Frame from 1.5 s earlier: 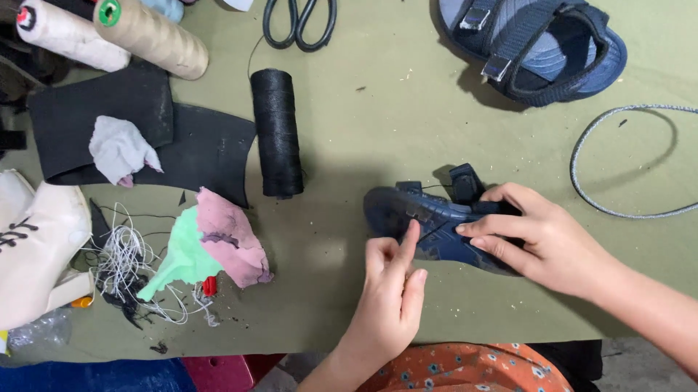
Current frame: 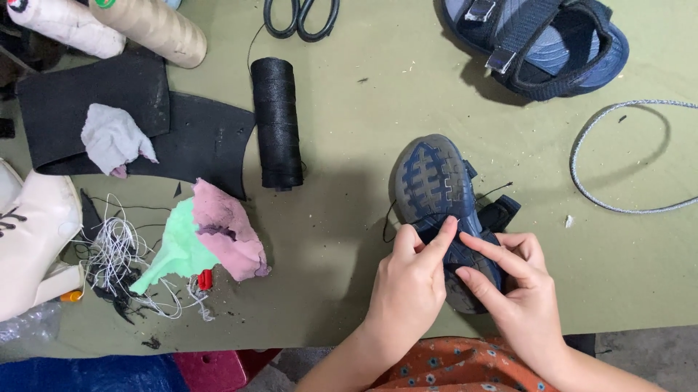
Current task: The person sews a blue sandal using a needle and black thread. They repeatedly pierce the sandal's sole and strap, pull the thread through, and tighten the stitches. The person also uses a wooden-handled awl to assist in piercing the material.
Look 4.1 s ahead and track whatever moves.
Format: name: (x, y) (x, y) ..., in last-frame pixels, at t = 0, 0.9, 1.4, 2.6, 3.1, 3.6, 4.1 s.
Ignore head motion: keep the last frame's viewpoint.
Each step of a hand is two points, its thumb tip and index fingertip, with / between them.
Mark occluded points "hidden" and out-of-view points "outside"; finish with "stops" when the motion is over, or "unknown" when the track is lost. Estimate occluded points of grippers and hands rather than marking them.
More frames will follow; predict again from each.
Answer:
blue sandal: (449, 218) (446, 216) (412, 229) (417, 224) (419, 228) (422, 227) (416, 230)
wooden-handled awl: hidden (431, 221) (398, 238) hidden (302, 279) (305, 264) (293, 261)
strand of black thread: (491, 192) (484, 194) (480, 195) (363, 222) (464, 193) (462, 172) (463, 174)
left hand: (435, 255)/(451, 220) (409, 230)/(430, 214) (420, 277)/(392, 235) (415, 303)/(391, 245) (374, 258)/(403, 239) (363, 246)/(398, 206) (369, 243)/(389, 210)
right hand: (463, 273)/(468, 235) (464, 265)/(479, 209) (432, 265)/(427, 234) (436, 250)/(425, 249) (429, 227)/(417, 227) (441, 230)/(428, 235) (436, 233)/(422, 234)

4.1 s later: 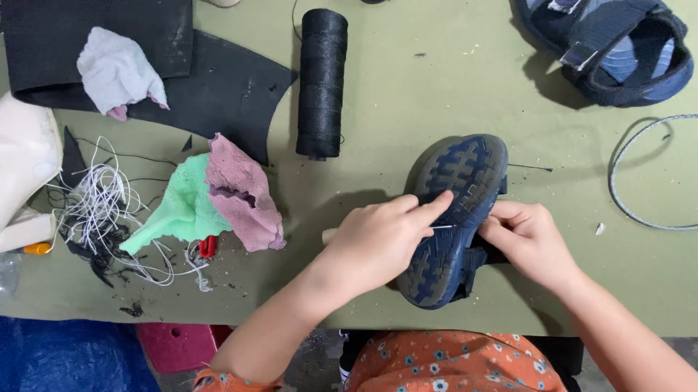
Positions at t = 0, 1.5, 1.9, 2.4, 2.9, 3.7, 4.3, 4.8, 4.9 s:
blue sandal: (456, 220) (452, 197) (454, 196) (453, 196) (440, 191) (504, 232) (504, 238) (497, 232) (497, 226)
wooden-handled awl: (334, 236) (335, 203) (336, 196) (335, 195) (412, 155) (439, 214) (470, 283) (443, 264) (439, 257)
strand of black thread: (528, 167) (503, 148) (502, 145) (504, 146) (504, 149) (551, 247) (493, 236) (442, 212) (435, 210)
left hand: (423, 226)/(447, 194) (405, 174)/(422, 170) (410, 170)/(423, 174) (418, 169)/(422, 176) (400, 164)/(410, 121) (495, 249)/(526, 282) (472, 225)/(468, 246) (442, 194)/(433, 209) (436, 186)/(425, 198)
right hand: (477, 225)/(461, 225) (475, 194)/(463, 201) (477, 196)/(465, 197) (475, 194)/(461, 192) (458, 186)/(440, 184) (517, 224)/(507, 214) (515, 213)/(502, 229) (513, 216)/(496, 229) (518, 215)/(497, 216)

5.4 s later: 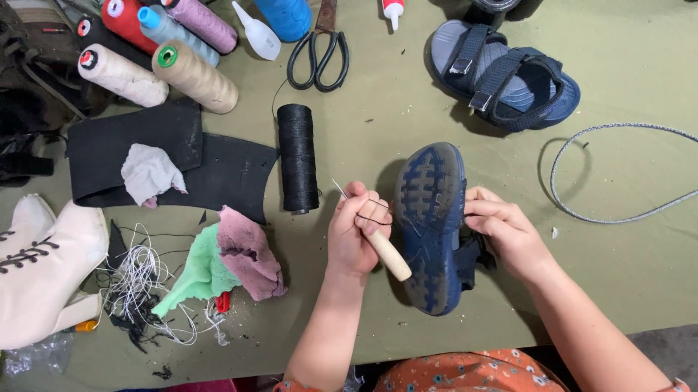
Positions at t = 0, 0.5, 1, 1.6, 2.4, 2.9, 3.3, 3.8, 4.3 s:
blue sandal: (434, 229) (434, 244) (415, 216) (424, 251) (428, 250) (395, 245) (393, 244) (392, 243) (391, 236)
wooden-handled awl: (382, 248) (388, 242) (319, 214) (294, 280) (357, 302) (286, 285) (282, 295) (295, 286) (361, 287)
strand of black thread: (378, 215) (390, 211) (379, 175) (396, 187) (397, 185) (401, 178) stops
left hand: (365, 198)/(360, 196) (381, 186)/(379, 179) (300, 206)/(291, 165) (300, 244)/(295, 206) (368, 300)/(380, 271) (293, 294)/(298, 286) (290, 312)/(272, 302) (265, 282)/(276, 264) (362, 278)/(383, 293)
right hand: (471, 226)/(448, 222) (449, 223)/(429, 157) (442, 149)/(441, 154) (479, 252)/(478, 249) (470, 230)/(467, 232) (449, 255)/(447, 253) stops

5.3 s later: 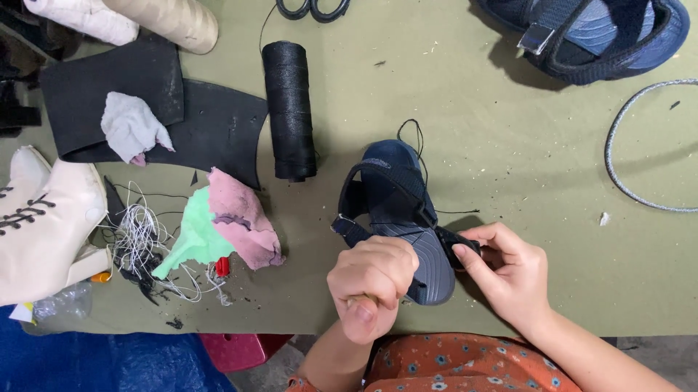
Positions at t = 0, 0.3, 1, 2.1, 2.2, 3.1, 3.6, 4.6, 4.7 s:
left hand: (370, 305)/(393, 305) (372, 314)/(396, 310) (390, 287)/(406, 306) (406, 301)/(406, 292) (369, 348)/(363, 290) (407, 247)/(400, 257) (411, 261)/(408, 258) unknown
right hand: (460, 248)/(464, 243) (459, 248)/(464, 243) (459, 248)/(463, 242) (446, 342)/(440, 240) (422, 338)/(421, 242) (385, 304)/(401, 296) (407, 284)/(408, 267) (431, 270)/(425, 275) (419, 269)/(424, 275)

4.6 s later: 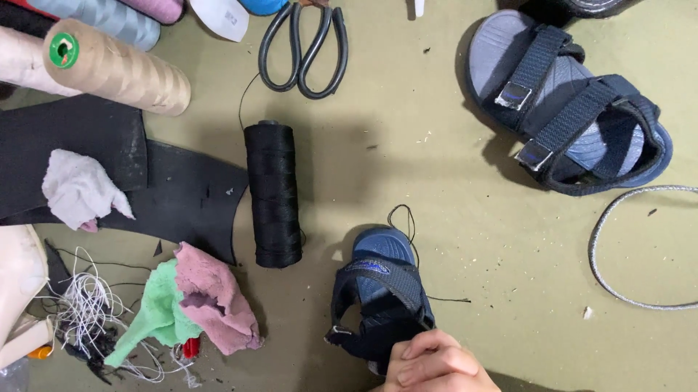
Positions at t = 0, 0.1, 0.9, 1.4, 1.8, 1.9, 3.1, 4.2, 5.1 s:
blue sandal: (382, 296) (382, 296) (382, 296) (401, 325) (422, 299) (432, 292) (441, 363) (438, 381) (444, 337)
wooden-handled awl: hidden hidden hidden outside (356, 379) (370, 372) outside outside outside
strand of black thread: (408, 224) (408, 224) (408, 224) (408, 224) (459, 211) (473, 207) (459, 247) (460, 251) (487, 278)
right hand: (428, 365)/(422, 372) (417, 366)/(423, 375) outside (503, 296)/(469, 276) (456, 284)/(443, 241) (453, 286)/(460, 235) (456, 345)/(451, 345) (478, 331)/(464, 351) outside/(486, 366)

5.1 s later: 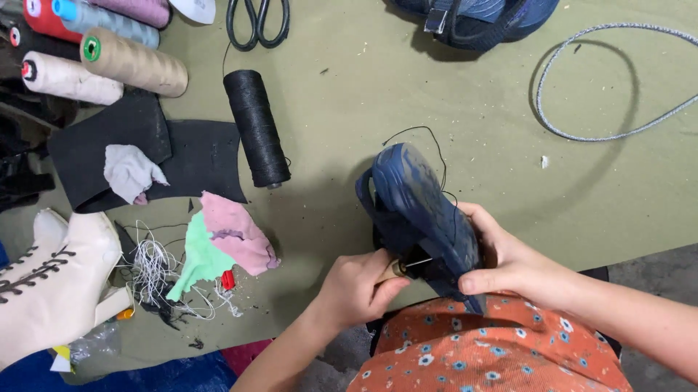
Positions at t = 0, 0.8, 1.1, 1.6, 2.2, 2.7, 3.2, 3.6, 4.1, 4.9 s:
blue sandal: (423, 223) (428, 241) (423, 239) (424, 230) (447, 211) (468, 211) (473, 224) (472, 227) (463, 197) (329, 81)
wooden-handled awl: (392, 271) (390, 284) (386, 280) (392, 273) (409, 256) (423, 244) (433, 253) (436, 262) (426, 233) (339, 131)
strand of black thread: (436, 150) (440, 142) (447, 165) (444, 159) (460, 153) (482, 152) (483, 165) (474, 162) (482, 171) (380, 208)
left hand: (404, 279)/(389, 273) (396, 295)/(388, 273) (391, 288)/(374, 289) (398, 275)/(382, 286) (408, 260)/(404, 280) (431, 256)/(415, 268) (436, 258)/(427, 271) (438, 267)/(432, 280) (430, 241)/(402, 250) (345, 143)/(330, 119)
right hand: (463, 281)/(436, 212) (458, 303)/(430, 233) (438, 286)/(424, 232) (438, 273)/(424, 221) (465, 268)/(423, 188) (486, 262)/(445, 182) (497, 262)/(454, 196) (495, 289)/(442, 207) (468, 263)/(467, 176) (376, 120)/(382, 72)

